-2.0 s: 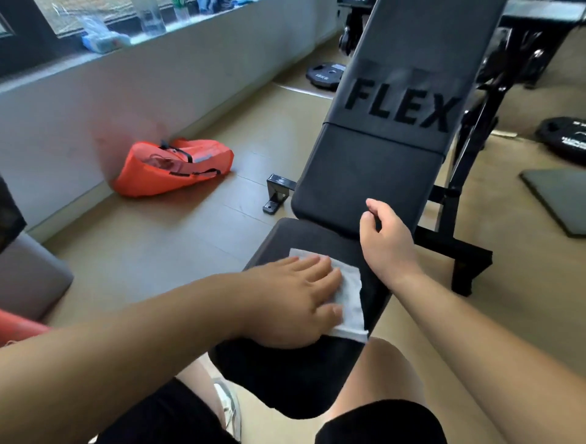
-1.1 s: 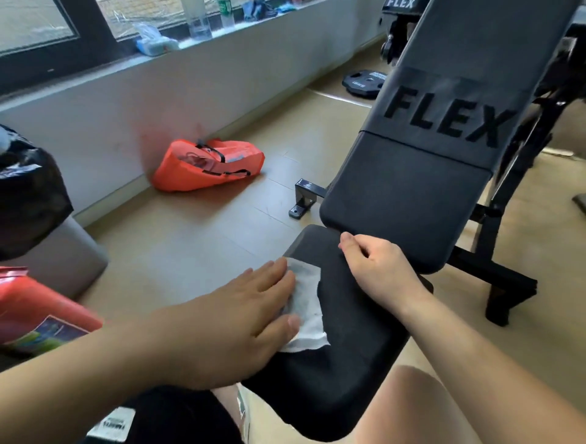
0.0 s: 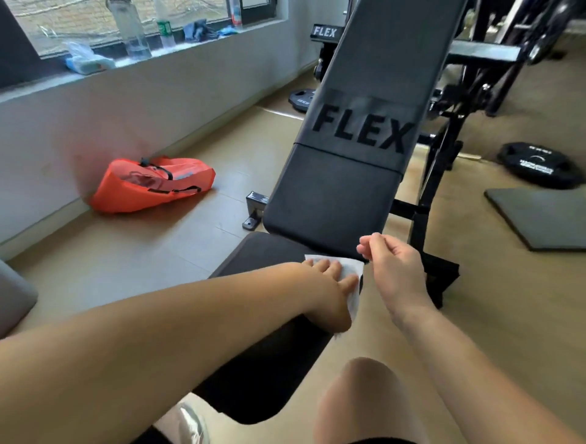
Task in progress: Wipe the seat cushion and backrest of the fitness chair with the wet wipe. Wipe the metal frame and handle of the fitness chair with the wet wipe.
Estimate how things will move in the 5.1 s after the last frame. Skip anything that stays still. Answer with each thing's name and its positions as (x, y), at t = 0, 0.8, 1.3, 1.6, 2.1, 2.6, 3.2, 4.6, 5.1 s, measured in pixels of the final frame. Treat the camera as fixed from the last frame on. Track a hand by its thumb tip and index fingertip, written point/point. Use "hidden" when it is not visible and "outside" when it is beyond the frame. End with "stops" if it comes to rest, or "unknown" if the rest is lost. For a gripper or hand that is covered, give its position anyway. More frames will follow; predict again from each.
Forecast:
white wet wipe: (344, 279) (264, 275) (296, 260) (251, 306) (308, 258) (275, 285) hidden hidden outside
left hand: (348, 318)/(356, 270) (260, 285)/(256, 258) (305, 272)/(300, 248) (249, 317)/(256, 270) (311, 267)/(317, 248) (277, 266)/(295, 280) unknown
right hand: (378, 233)/(360, 240) (307, 239)/(304, 255) (311, 232)/(304, 237) (311, 236)/(304, 256) (327, 227)/(334, 224) (325, 178)/(336, 189) unknown

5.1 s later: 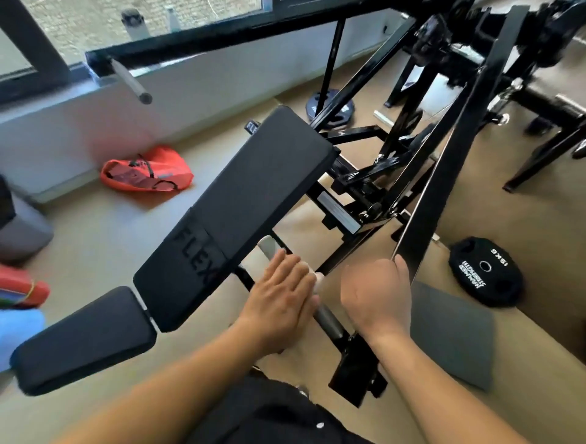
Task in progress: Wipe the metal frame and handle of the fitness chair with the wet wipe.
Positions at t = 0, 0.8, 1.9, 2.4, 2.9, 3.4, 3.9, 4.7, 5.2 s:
white wet wipe: (316, 280) (299, 277) (302, 276) (304, 275) (299, 275) (283, 248) (268, 223) (285, 264) (284, 261)
left hand: (316, 294)/(310, 284) (292, 260)/(285, 255) (305, 273)/(295, 266) (302, 269)/(293, 262) (301, 267)/(288, 237) (293, 250)/(264, 225) (285, 239)/(258, 221) (314, 274)/(266, 259) (306, 265)/(262, 252)
right hand: (350, 267)/(350, 288) (352, 268)/(353, 292) (350, 269)/(350, 291) (349, 269)/(351, 292) (349, 269)/(352, 292) (344, 272)/(348, 294) (347, 266)/(348, 285) (342, 269)/(344, 263) (345, 266)/(357, 290)

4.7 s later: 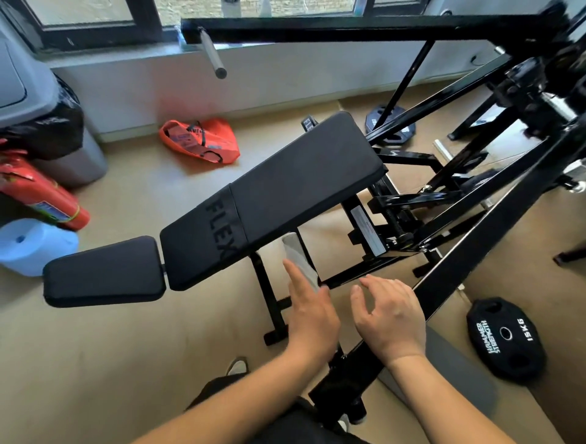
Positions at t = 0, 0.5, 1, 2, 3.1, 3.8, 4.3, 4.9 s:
white wet wipe: (302, 265) (301, 262) (334, 304) (340, 341) (363, 355) (375, 359) (398, 331) (412, 319)
left hand: (327, 284)/(286, 254) (322, 272)/(284, 247) (344, 300)/(328, 286) (341, 328)/(332, 324) (378, 378)/(363, 334) (366, 387)/(363, 341) (382, 362)/(393, 313) (395, 347)/(404, 298)
right hand: (356, 288)/(359, 283) (359, 286)/(364, 313) (356, 286)/(361, 310) (363, 286)/(372, 320) (378, 323)/(363, 302) (409, 297)/(387, 274) (428, 285)/(411, 258) (425, 283)/(411, 258)

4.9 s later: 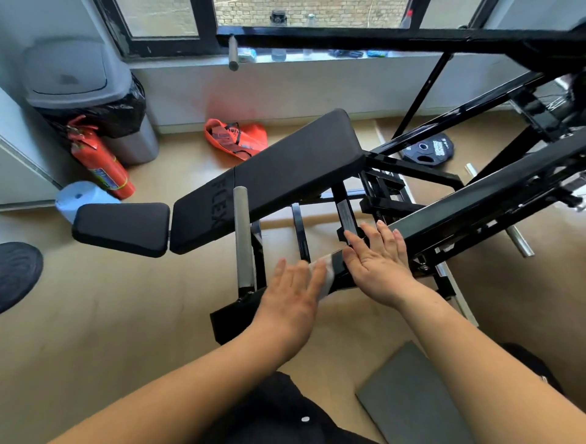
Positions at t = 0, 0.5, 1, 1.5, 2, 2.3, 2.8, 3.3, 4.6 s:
white wet wipe: (324, 275) (337, 269) (332, 272) (270, 292) (247, 308) (280, 290) (368, 251) (432, 218) (461, 206)
left hand: (305, 299)/(318, 251) (330, 285)/(335, 243) (328, 288)/(336, 241) (272, 316)/(272, 272) (239, 333)/(242, 294) (271, 317)/(282, 275) (352, 279)/(371, 232) (420, 240)/(430, 193) (458, 222)/(460, 181)
right hand: (347, 246)/(347, 228) (349, 240)/(351, 225) (345, 244)/(352, 227) (344, 243)/(354, 227) (346, 243)/(354, 229) (346, 241)/(356, 226) (430, 226)/(430, 209) (464, 209)/(450, 202) (507, 167)/(502, 159)

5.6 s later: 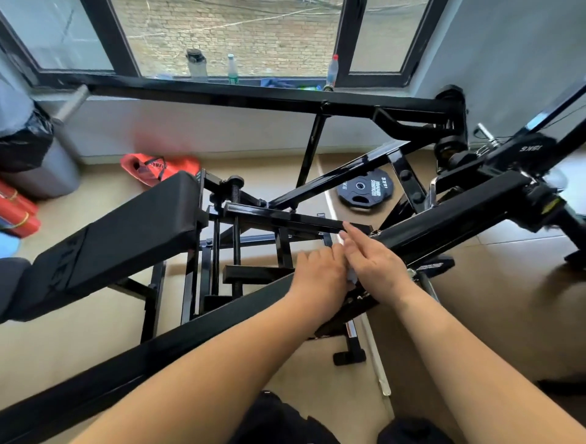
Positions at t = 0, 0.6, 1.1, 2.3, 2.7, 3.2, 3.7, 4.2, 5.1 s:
white wet wipe: (346, 262) (343, 258) (398, 227) (517, 179) (520, 180) (514, 183) (516, 180) (497, 192) (460, 214)
left hand: (352, 279)/(337, 243) (324, 289)/(342, 246) (404, 253)/(401, 219) (493, 205)/(521, 173) (501, 204)/(526, 174) (516, 196)/(512, 169) (520, 196)/(517, 171) (528, 182)/(522, 162) (466, 201)/(434, 183)
right hand: (346, 238)/(340, 225) (378, 241)/(376, 225) (434, 219)/(426, 207) (547, 171)/(525, 166) (552, 171)/(533, 162) (552, 172)/(529, 166) (548, 173)/(528, 169) (551, 171)/(528, 168) (488, 176)/(486, 169)

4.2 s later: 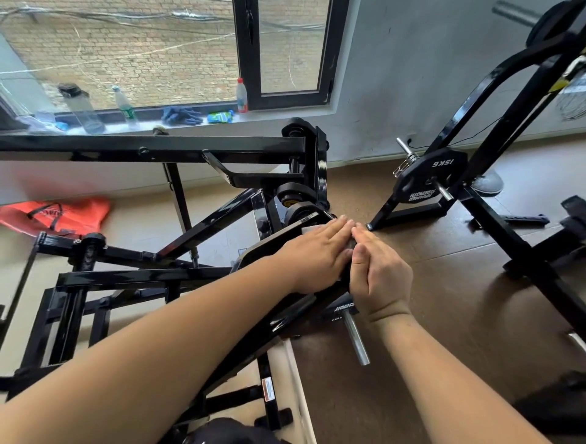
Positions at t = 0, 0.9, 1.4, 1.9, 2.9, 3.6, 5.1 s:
white wet wipe: (306, 269) (257, 307) (286, 262) (273, 257) (292, 213) (271, 253) (324, 259)
left hand: (352, 248)/(352, 217) (253, 293)/(234, 261) (280, 247)/(273, 243) (265, 247)/(260, 249) (289, 239)/(302, 214) (272, 242)/(276, 229) (324, 281)/(326, 240)
right hand: (361, 240)/(355, 227) (299, 246)/(316, 227) (320, 223)/(327, 221) (328, 221)/(331, 231) (333, 216)/(332, 217) (336, 215)/(334, 238) (391, 221)/(365, 227)

